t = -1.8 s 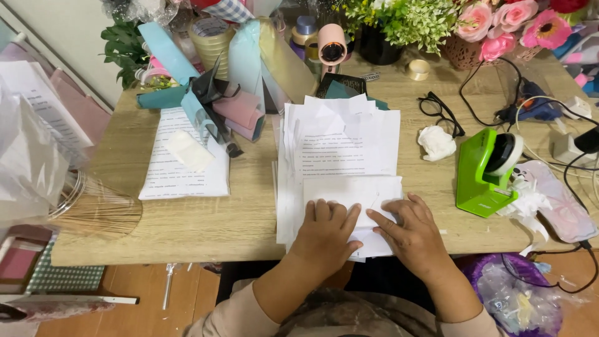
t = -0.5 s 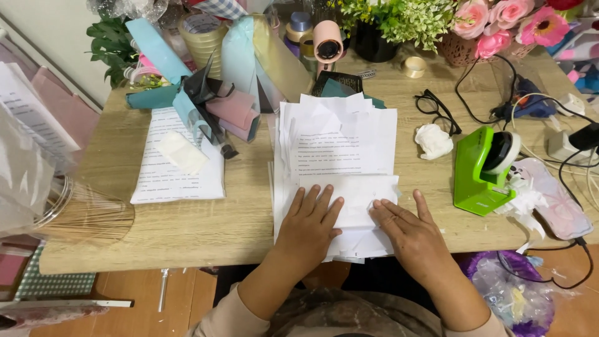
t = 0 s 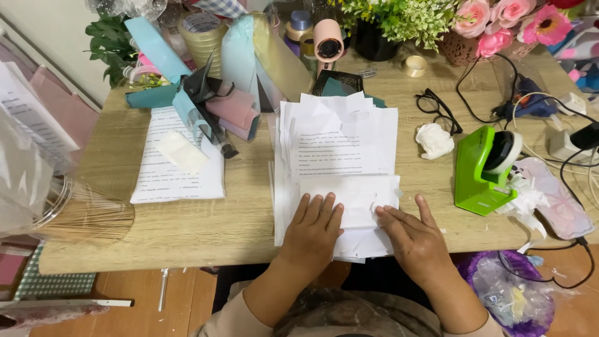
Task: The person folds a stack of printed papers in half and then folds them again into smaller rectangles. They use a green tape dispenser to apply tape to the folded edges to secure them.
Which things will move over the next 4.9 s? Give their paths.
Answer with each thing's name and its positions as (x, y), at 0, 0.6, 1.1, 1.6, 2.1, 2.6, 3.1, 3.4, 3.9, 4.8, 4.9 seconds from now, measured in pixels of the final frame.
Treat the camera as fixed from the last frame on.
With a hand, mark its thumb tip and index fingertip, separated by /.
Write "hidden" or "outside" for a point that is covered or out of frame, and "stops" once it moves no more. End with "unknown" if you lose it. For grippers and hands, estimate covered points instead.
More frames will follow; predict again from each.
left hand: (341, 227)/(340, 207) (362, 218)/(373, 210) (356, 217)/(375, 210) (356, 217)/(374, 211) (351, 215)/(372, 211) (350, 216)/(372, 211) (349, 217)/(372, 210) (349, 216)/(372, 211) (353, 216)/(372, 211) stops
right hand: (391, 223)/(379, 213) (385, 230)/(389, 219) (399, 204)/(413, 187) (401, 209)/(404, 198) (437, 212)/(435, 203) (500, 182)/(499, 187) (505, 190)/(502, 199) (500, 195)/(497, 207) (467, 203)/(465, 205) (401, 216)/(404, 204) (407, 215)/(412, 205)

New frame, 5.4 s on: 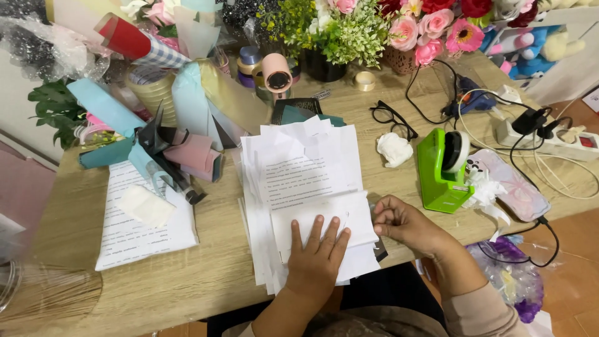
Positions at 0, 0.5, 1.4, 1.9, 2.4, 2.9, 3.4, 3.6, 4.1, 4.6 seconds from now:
left hand: (334, 237)/(347, 232) (333, 238)/(347, 231) (332, 240)/(344, 232) (333, 240)/(344, 233) (335, 239)/(345, 236) (334, 240)/(346, 242) stops
right hand: (375, 230)/(376, 216) (373, 231)/(375, 219) (457, 177)/(458, 179) (459, 196)/(461, 208) (460, 198)/(460, 200) (460, 200)/(463, 201) (458, 198)/(462, 203) (457, 198)/(461, 201) (406, 208)/(403, 208) (347, 228)/(342, 222)

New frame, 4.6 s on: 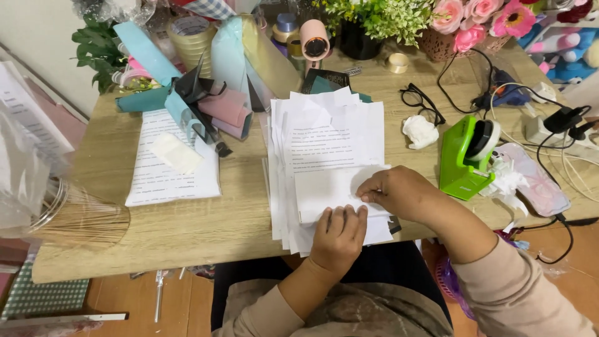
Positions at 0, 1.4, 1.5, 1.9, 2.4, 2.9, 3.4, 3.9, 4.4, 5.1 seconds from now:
left hand: (350, 211)/(364, 209) (351, 211)/(364, 209) (351, 210)/(364, 209) (326, 221)/(321, 206) (312, 218)/(310, 212) (312, 220)/(309, 213) (313, 220)/(310, 213) (313, 219)/(311, 215) (305, 218)/(307, 225) (310, 218)/(306, 228)
right hand: (364, 199)/(358, 194) (370, 190)/(367, 183) (370, 201)/(361, 196) (388, 218)/(360, 199) (478, 173)/(487, 164) (486, 167)/(486, 172) (479, 184)/(481, 193) (418, 188)/(420, 189) (321, 207)/(321, 209) (319, 207)/(326, 168)

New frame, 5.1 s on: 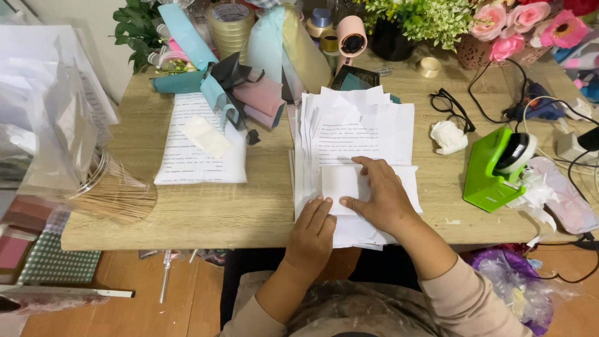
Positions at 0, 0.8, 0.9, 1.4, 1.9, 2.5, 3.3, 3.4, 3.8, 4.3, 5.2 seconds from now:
folded white paper packet: (370, 191) (371, 194) (371, 194) (371, 194) (369, 192) (424, 176) (364, 194) stops
left hand: (334, 212)/(331, 221) (285, 252)/(274, 228) (282, 263)/(268, 239) (321, 267)/(316, 239) (333, 246)/(330, 236) (337, 248)/(330, 235) (352, 247)/(350, 244) (353, 248)/(349, 244) (354, 244)/(339, 216) (359, 244)/(338, 212) (378, 235)/(377, 225)
right hand: (344, 203)/(353, 164) (420, 198)/(428, 184) (425, 200)/(429, 186) (408, 221)/(434, 168) (398, 219)/(405, 164) (417, 214)/(465, 189) (367, 250)/(380, 206) (370, 249)/(383, 207) (384, 252)/(393, 210) (388, 244)/(390, 221) (392, 239)/(392, 228)

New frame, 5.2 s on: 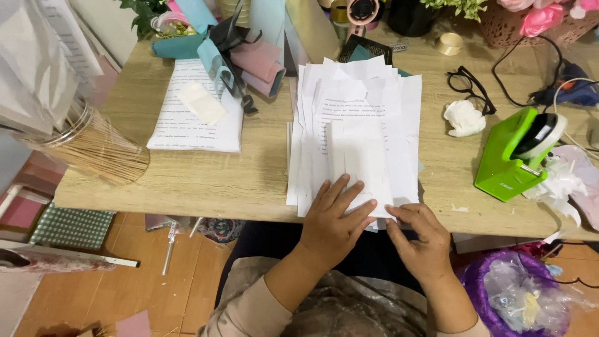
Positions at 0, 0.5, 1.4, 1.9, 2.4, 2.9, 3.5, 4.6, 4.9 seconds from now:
left hand: (374, 216)/(374, 204) (374, 217)/(373, 204) (370, 216)/(375, 203) (371, 215)/(375, 203) (371, 213)/(372, 203) (369, 212)/(373, 201) (380, 220)/(372, 203) (380, 211)/(367, 201) (376, 203)/(360, 196)
right hand: (389, 221)/(389, 209) (385, 219)/(388, 208) (380, 213)/(384, 209) (387, 218)/(399, 205) (391, 225)/(393, 206) (386, 209)/(398, 194) (378, 214)/(391, 205) (389, 221)/(399, 208) (387, 213)/(389, 209)

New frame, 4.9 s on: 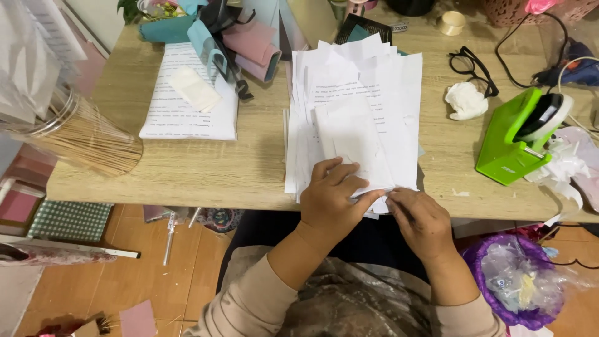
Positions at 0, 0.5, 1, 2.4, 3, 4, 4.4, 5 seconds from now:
folded white paper packet: (353, 148) (351, 143) (354, 147) (389, 161) (397, 169) (395, 180) stops
left hand: (377, 191)/(361, 185) (373, 181)/(357, 175) (377, 182)/(357, 177) (379, 185)/(373, 164) (383, 180)/(390, 173) (382, 202)/(364, 151) (373, 190)/(354, 141) (372, 185)/(370, 145)
right hand: (388, 201)/(390, 197) (387, 190)/(382, 191) (386, 192)/(385, 195) (423, 178)/(431, 171) (430, 179)/(436, 174) (415, 205)/(434, 147) (402, 203)/(428, 145) (429, 173)/(425, 155)

